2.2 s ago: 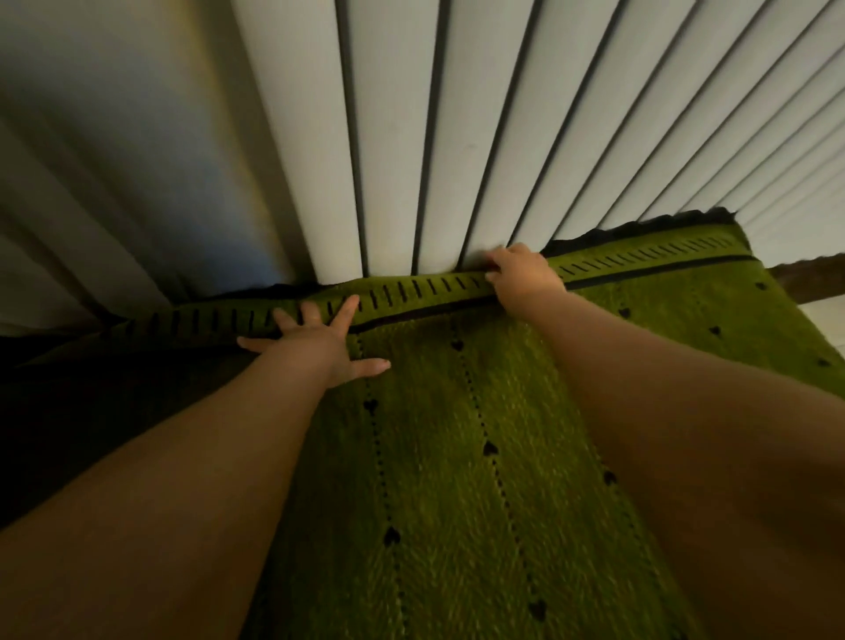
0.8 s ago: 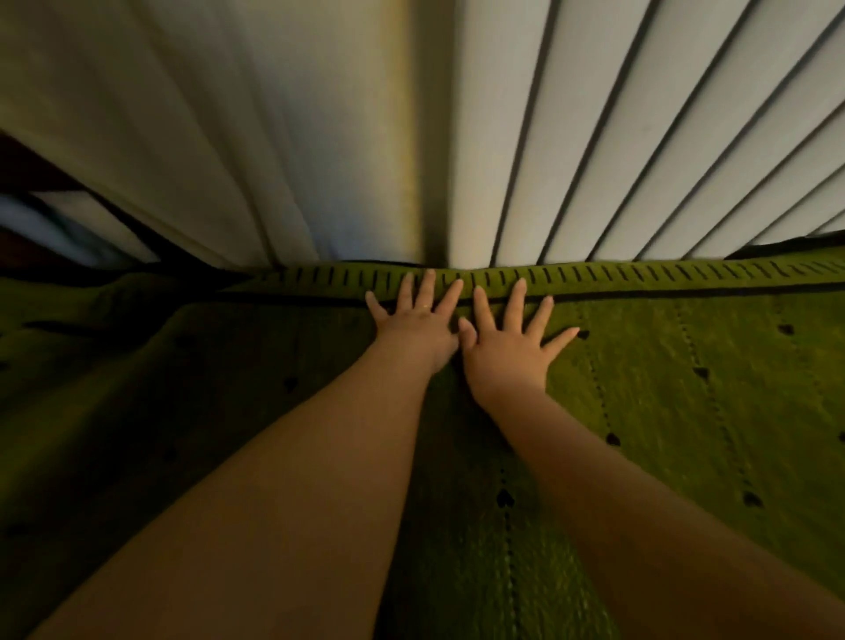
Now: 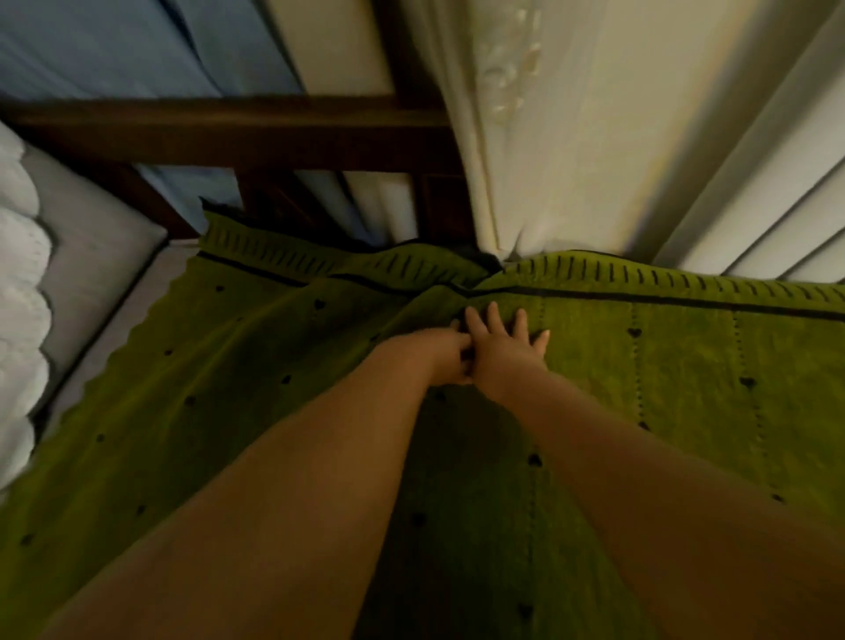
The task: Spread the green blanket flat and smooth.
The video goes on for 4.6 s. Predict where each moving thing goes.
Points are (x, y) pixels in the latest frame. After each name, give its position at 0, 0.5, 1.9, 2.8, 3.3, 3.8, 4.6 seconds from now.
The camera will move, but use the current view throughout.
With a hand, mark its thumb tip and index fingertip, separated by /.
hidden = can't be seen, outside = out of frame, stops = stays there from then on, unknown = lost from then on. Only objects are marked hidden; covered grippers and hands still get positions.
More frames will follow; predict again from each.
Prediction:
green blanket: (541, 515) (520, 489) (462, 492) (417, 466) (411, 462) (392, 457) (382, 449)
left hand: (472, 378)/(475, 346) (399, 269)/(396, 225) (345, 286)/(356, 279) (217, 291)/(176, 255) (126, 258)/(110, 249) (245, 278)/(250, 250) (241, 260)/(246, 249)
right hand: (462, 364)/(469, 305) (408, 389)/(463, 303) (392, 308)/(395, 273) (280, 375)/(306, 283) (255, 341)/(276, 258) (236, 307)/(275, 248) (249, 266)/(277, 254)

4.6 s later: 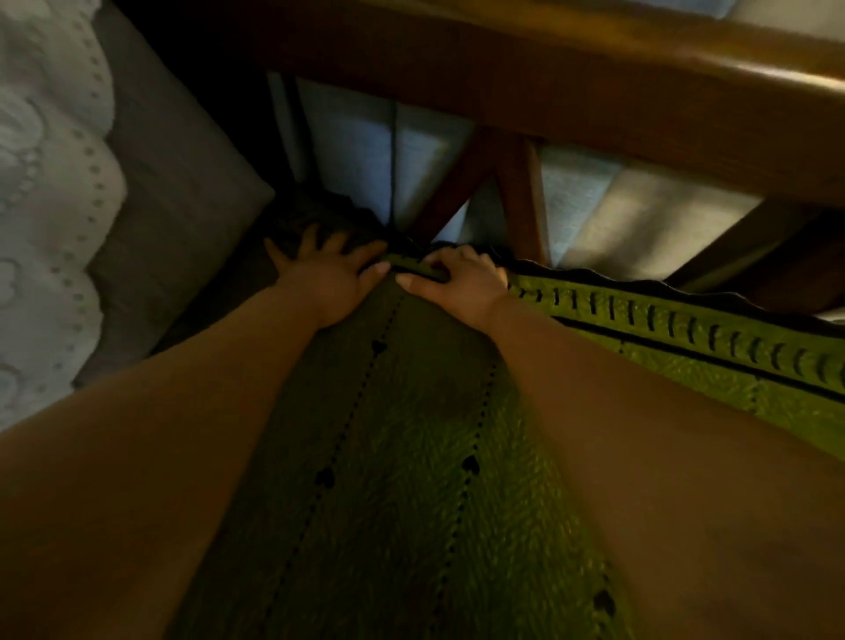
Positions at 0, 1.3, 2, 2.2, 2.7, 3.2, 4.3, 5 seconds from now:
green blanket: (462, 515) outside outside outside (606, 467) stops
left hand: (384, 262)/(380, 243) (386, 401)/(342, 336) (686, 385)/(631, 319) (633, 466)/(615, 391) (349, 601)/(331, 503) (76, 534)/(28, 486) outside outside
right hand: (400, 275)/(423, 260) outside outside outside (478, 568)/(505, 468) (255, 440)/(312, 371) outside/(43, 631) outside

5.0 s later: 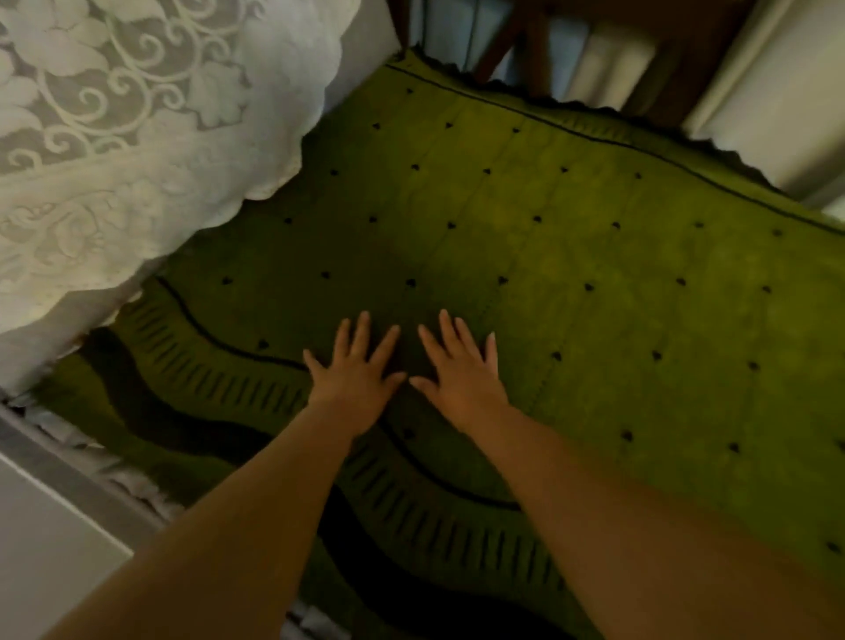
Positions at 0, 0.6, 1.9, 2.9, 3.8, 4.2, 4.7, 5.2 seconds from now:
left hand: (403, 369)/(390, 323) (390, 488)/(336, 417) outside/(658, 636) outside outside outside outside outside/(821, 548)
right hand: (415, 373)/(424, 322) (532, 562)/(575, 503) outside outside outside outside outside outside

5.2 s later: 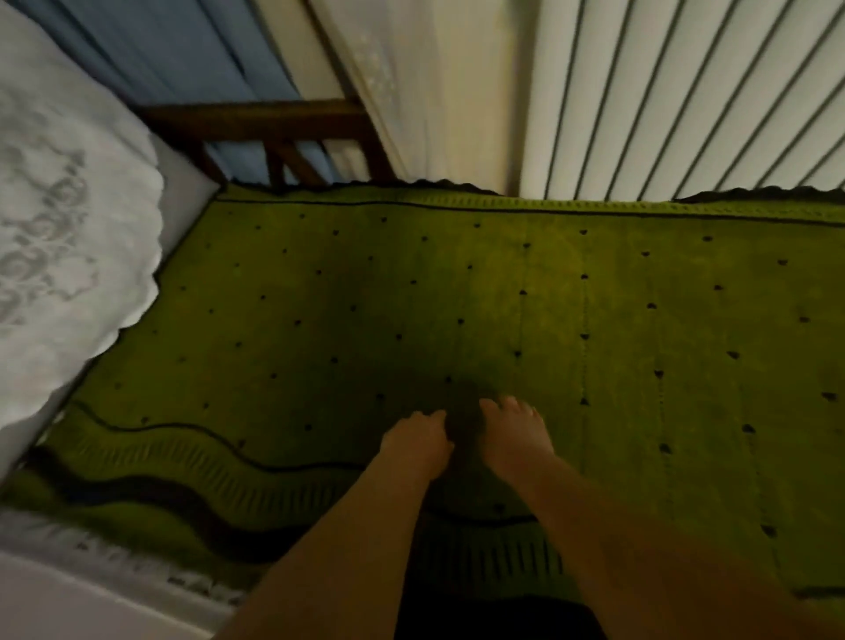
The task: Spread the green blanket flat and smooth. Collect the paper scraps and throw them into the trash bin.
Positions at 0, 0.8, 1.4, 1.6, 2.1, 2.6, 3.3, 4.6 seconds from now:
left hand: (449, 440)/(441, 417) outside outside outside outside outside outside outside
right hand: (484, 432)/(484, 395) outside outside outside outside outside outside outside

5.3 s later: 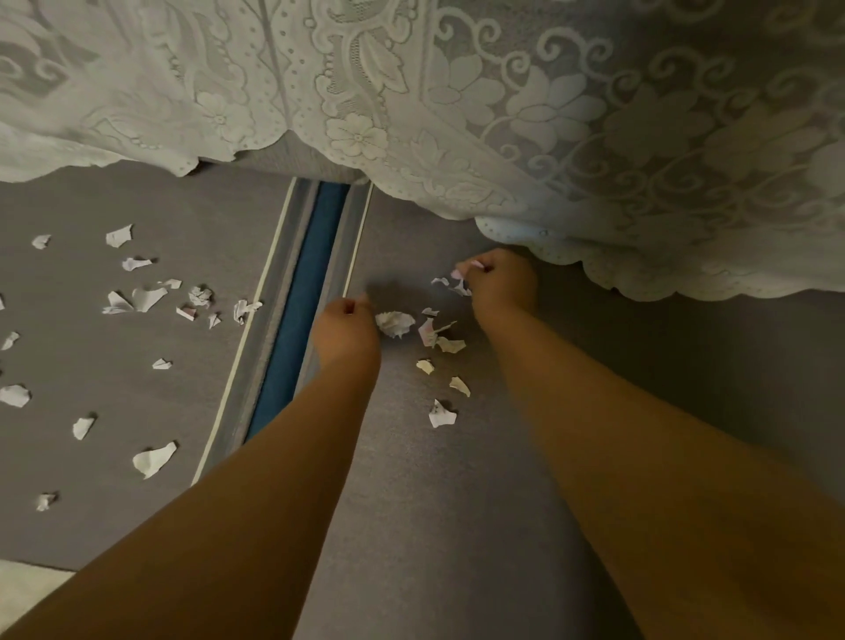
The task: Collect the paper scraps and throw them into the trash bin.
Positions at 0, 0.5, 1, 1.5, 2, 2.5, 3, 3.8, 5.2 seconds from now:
small jagged paper scrap: (462, 288) (462, 288) (469, 285) (441, 278) hidden hidden hidden hidden hidden
pale pink paper scrap: (428, 333) (428, 333) (428, 333) (428, 333) (428, 333) (428, 333) (428, 333) (448, 303) hidden
left hand: (358, 295)/(368, 304) (381, 282)/(386, 324) (354, 324)/(354, 341) (327, 315)/(329, 324) (349, 268)/(367, 311) (357, 283)/(376, 315) (350, 327)/(306, 283) (362, 328)/(357, 316) (407, 330)/(415, 329)
right hand: (469, 259)/(465, 263) (394, 320)/(390, 303) (458, 291)/(476, 280) (431, 283)/(452, 278) (381, 300)/(382, 312) (381, 298)/(376, 312) (448, 304)/(448, 298) (442, 297)/(451, 295) (423, 324)/(421, 336)

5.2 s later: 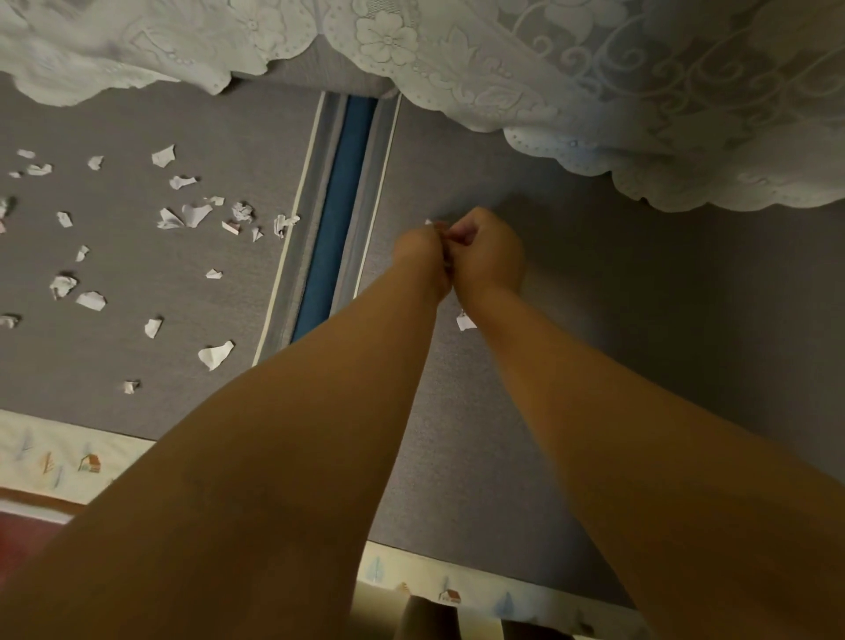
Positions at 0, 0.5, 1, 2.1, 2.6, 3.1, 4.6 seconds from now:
tiny crumpled paper scrap: (429, 223) (429, 223) (429, 223) (429, 223) (463, 233) hidden hidden
large triangular paper scrap: (215, 354) (215, 354) (215, 354) (215, 354) (215, 354) (215, 354) (151, 327)
left hand: (435, 237)/(444, 233) (419, 240)/(426, 256) (466, 301)/(455, 297) (426, 273)/(427, 273) (427, 247)/(423, 243) (371, 233)/(389, 253) (96, 359)/(114, 365)
right hand: (451, 227)/(449, 239) (483, 254)/(465, 246) (481, 294)/(478, 287) (446, 242)/(446, 240) (452, 242)/(457, 240) (385, 262)/(378, 268) (143, 331)/(151, 328)

